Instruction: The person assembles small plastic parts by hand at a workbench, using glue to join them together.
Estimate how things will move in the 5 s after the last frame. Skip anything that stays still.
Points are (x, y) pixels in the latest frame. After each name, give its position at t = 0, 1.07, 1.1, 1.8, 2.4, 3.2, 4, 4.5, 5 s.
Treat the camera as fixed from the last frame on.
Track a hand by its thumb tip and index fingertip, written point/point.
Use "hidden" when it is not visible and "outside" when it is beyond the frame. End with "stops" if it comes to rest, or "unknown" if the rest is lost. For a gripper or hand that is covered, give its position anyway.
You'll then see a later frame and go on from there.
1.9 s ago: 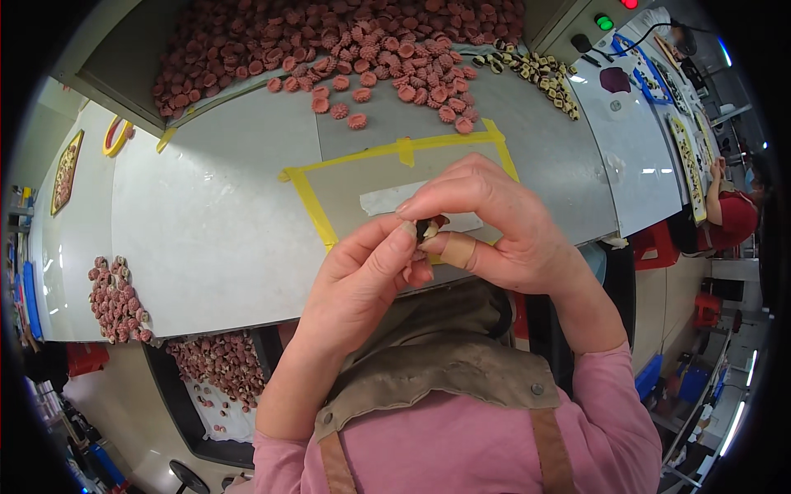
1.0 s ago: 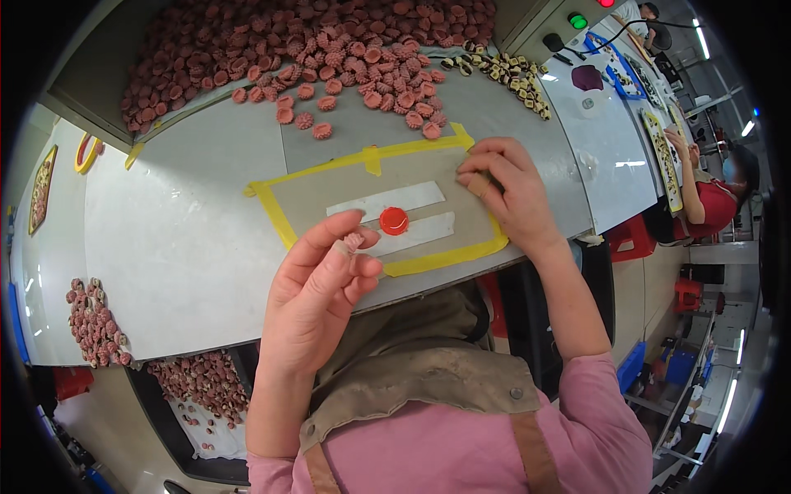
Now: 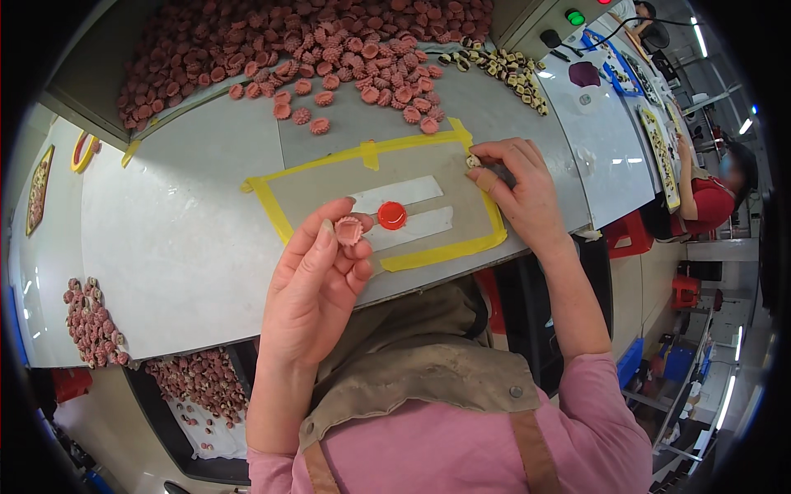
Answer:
pink spiky plastic shell: (349, 230) (339, 223) (338, 223) (332, 232) (326, 227) (351, 226) (352, 234) (365, 235) (373, 243)
cream and black plastic figure: (473, 161) (423, 204) (420, 205) (408, 211) (393, 214) (405, 204) (360, 238) (376, 237) (383, 242)
left hand: (318, 232)/(345, 200) (311, 222)/(338, 198) (311, 223)/(339, 199) (307, 228)/(327, 205) (297, 226)/(326, 197) (325, 232)/(346, 198) (333, 235)/(355, 206) (345, 236)/(353, 198) (346, 240)/(346, 187)
right hand: (482, 173)/(481, 152) (440, 209)/(432, 190) (438, 212)/(429, 193) (427, 219)/(417, 197) (415, 219)/(403, 204) (418, 217)/(409, 191) (379, 237)/(366, 218) (374, 246)/(376, 211) (376, 266)/(373, 230)

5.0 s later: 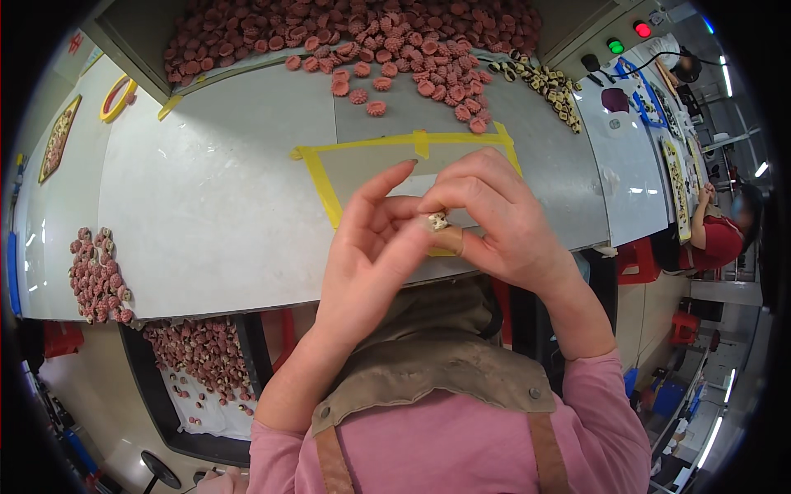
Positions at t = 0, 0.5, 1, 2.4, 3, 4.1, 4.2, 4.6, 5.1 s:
pink spiky plastic shell: (428, 221) (398, 206) (349, 192) hidden hidden hidden hidden hidden hidden
cream and black plastic figure: (438, 221) (389, 206) (358, 189) hidden hidden hidden hidden hidden hidden
pink spiky plastic shell: (340, 88) (340, 88) (340, 88) (345, 57) (423, 166) (406, 183) (410, 187) (430, 195) (443, 210)
cream and black plastic figure: hidden hidden hidden (517, 91) (490, 162) (440, 201) (441, 202) (432, 205) (442, 215)
left hand: (407, 212)/(404, 166) (365, 196)/(403, 180) (358, 205)/(350, 174) (328, 83)/(329, 68) (384, 178)/(393, 150) (393, 204)/(396, 169) (394, 205)/(399, 172) (406, 207)/(417, 182) (427, 225)/(433, 203)
right hand: (426, 244)/(432, 207) (445, 243)/(443, 191) (525, 193)/(521, 176) (517, 101)/(518, 84) (508, 163)/(503, 151) (451, 210)/(447, 194) (453, 209)/(448, 194) (449, 215)/(447, 190) (444, 235)/(452, 208)

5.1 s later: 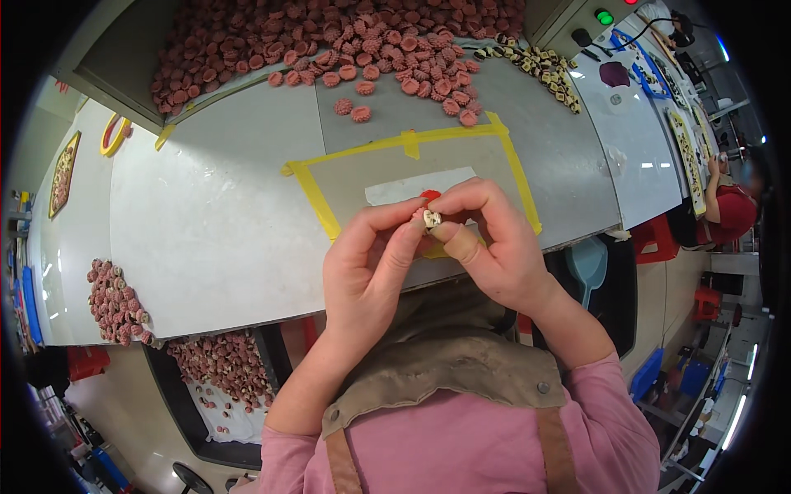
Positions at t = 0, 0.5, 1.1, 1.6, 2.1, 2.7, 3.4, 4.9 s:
pink spiky plastic shell: (420, 219) (430, 238) (357, 207) (218, 244) (136, 272) stops
cream and black plastic figure: (431, 219) (435, 237) (356, 214) hidden hidden hidden hidden hidden
pink spiky plastic shell: (361, 114) (361, 114) (361, 114) (361, 114) (361, 150) (361, 205) (369, 200) (400, 219)
cream and black plastic figure: hidden hidden hidden (480, 50) (516, 123) (496, 143) (431, 201) (413, 219)
left hand: (415, 231)/(420, 207) (419, 236)/(400, 182) (354, 226)/(343, 197) (151, 246)/(133, 224) (355, 129)/(353, 117) (342, 202)/(357, 173) (360, 213)/(366, 179) (390, 220)/(401, 201)
right hand: (434, 239)/(439, 211) (427, 256)/(435, 218) (446, 226)/(437, 187) (489, 58)/(485, 43) (513, 133)/(521, 120) (508, 155)/(504, 133) (440, 215)/(436, 189) (418, 230)/(421, 195)

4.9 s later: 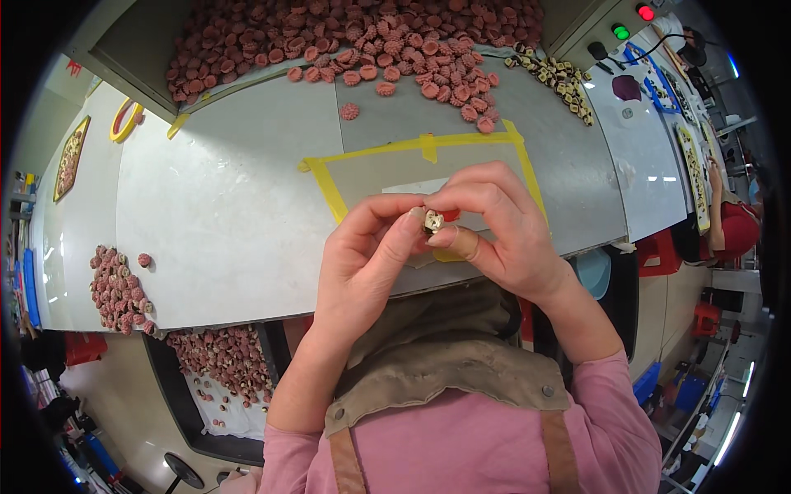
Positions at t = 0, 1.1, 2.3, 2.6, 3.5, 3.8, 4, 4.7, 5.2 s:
pink spiky plastic shell: (420, 220) (434, 235) hidden hidden hidden hidden hidden hidden hidden
cream and black plastic figure: (434, 221) (446, 238) hidden hidden hidden hidden hidden hidden hidden
pink spiky plastic shell: (350, 111) (350, 111) (350, 111) (358, 126) (394, 194) (394, 194) (398, 203) (409, 204) (425, 222)
cream and black plastic figure: hidden hidden (518, 74) (542, 130) (506, 158) (452, 205) (448, 209) (425, 202) (442, 222)
left hand: (411, 221)/(421, 202) (431, 236)/(408, 184) (204, 205)/(192, 175) (349, 122)/(351, 102) (372, 199)/(388, 166) (375, 196)/(387, 167) (377, 211)/(396, 179) (401, 213)/(411, 184) (422, 226)/(393, 164)
right hand: (438, 231)/(443, 198) (428, 261)/(428, 219) (515, 77)/(516, 64) (543, 135)/(538, 120) (522, 164)/(514, 148) (465, 212)/(456, 196) (464, 216)/(454, 201) (439, 216)/(435, 192) (434, 237)/(433, 206)

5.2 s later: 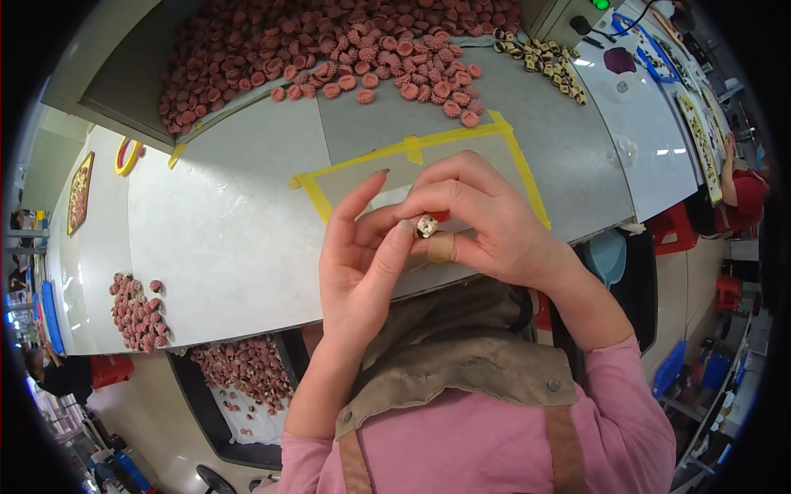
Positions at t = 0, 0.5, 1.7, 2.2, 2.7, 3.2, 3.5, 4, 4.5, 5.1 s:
pink spiky plastic shell: hidden hidden hidden (298, 103) (335, 129) (386, 196) (381, 200) (383, 204) (406, 213) (422, 230)
cream and black plastic figure: hidden hidden (523, 88) (483, 170) (499, 157) (495, 157) (468, 182) (432, 205) (437, 209) (433, 230)
left hand: (405, 232)/(374, 173) (432, 236)/(399, 181) (308, 105)/(296, 90) (308, 108)/(301, 90) (313, 137)/(326, 114) (359, 201)/(375, 170) (357, 210)/(372, 173) (376, 215)/(379, 181) (387, 219)/(404, 189) (414, 232)/(400, 183)
right hand: (420, 242)/(413, 211) (419, 237)/(417, 211) (522, 96)/(518, 82) (495, 177)/(489, 164) (514, 148)/(503, 135) (511, 166)/(501, 149) (484, 189)/(474, 171) (449, 210)/(440, 197) (451, 217)/(441, 197) (427, 241)/(416, 209)

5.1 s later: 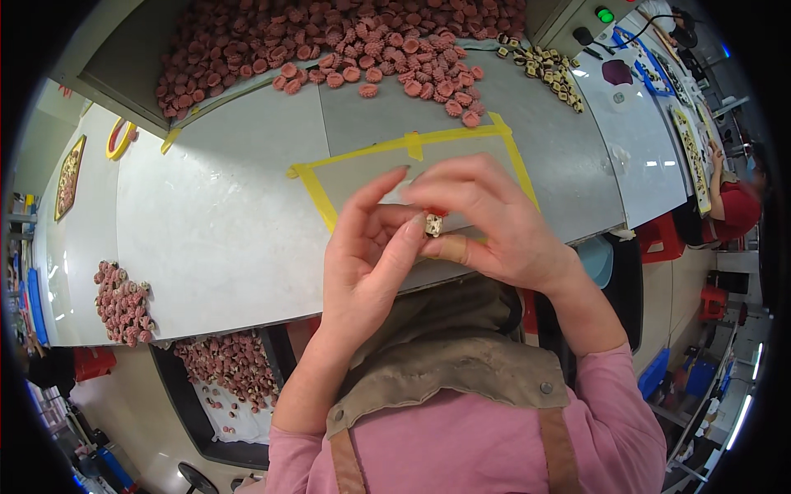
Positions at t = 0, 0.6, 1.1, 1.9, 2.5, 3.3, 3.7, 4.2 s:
pink spiky plastic shell: (421, 225) (403, 223) hidden hidden hidden hidden hidden hidden
cream and black plastic figure: (434, 225) (411, 225) hidden hidden hidden hidden hidden hidden
pink spiky plastic shell: (292, 86) (292, 86) (292, 86) (292, 86) (302, 90) (347, 126) (382, 157) (397, 199)
cream and black plastic figure: hidden hidden hidden hidden (511, 51) (492, 165) (492, 162) (437, 201)
left hand: (414, 226)/(401, 177) (412, 233)/(380, 180) (154, 270)/(136, 257) (305, 103)/(298, 98) (284, 92)/(282, 83) (339, 114)/(340, 104) (360, 159)/(375, 137) (376, 204)/(389, 170)
right hand: (426, 235)/(419, 202) (420, 242)/(415, 210) (640, 491)/outside (566, 120)/(554, 111) (519, 79)/(517, 65) (512, 175)/(501, 148) (505, 170)/(497, 154) (453, 213)/(443, 190)

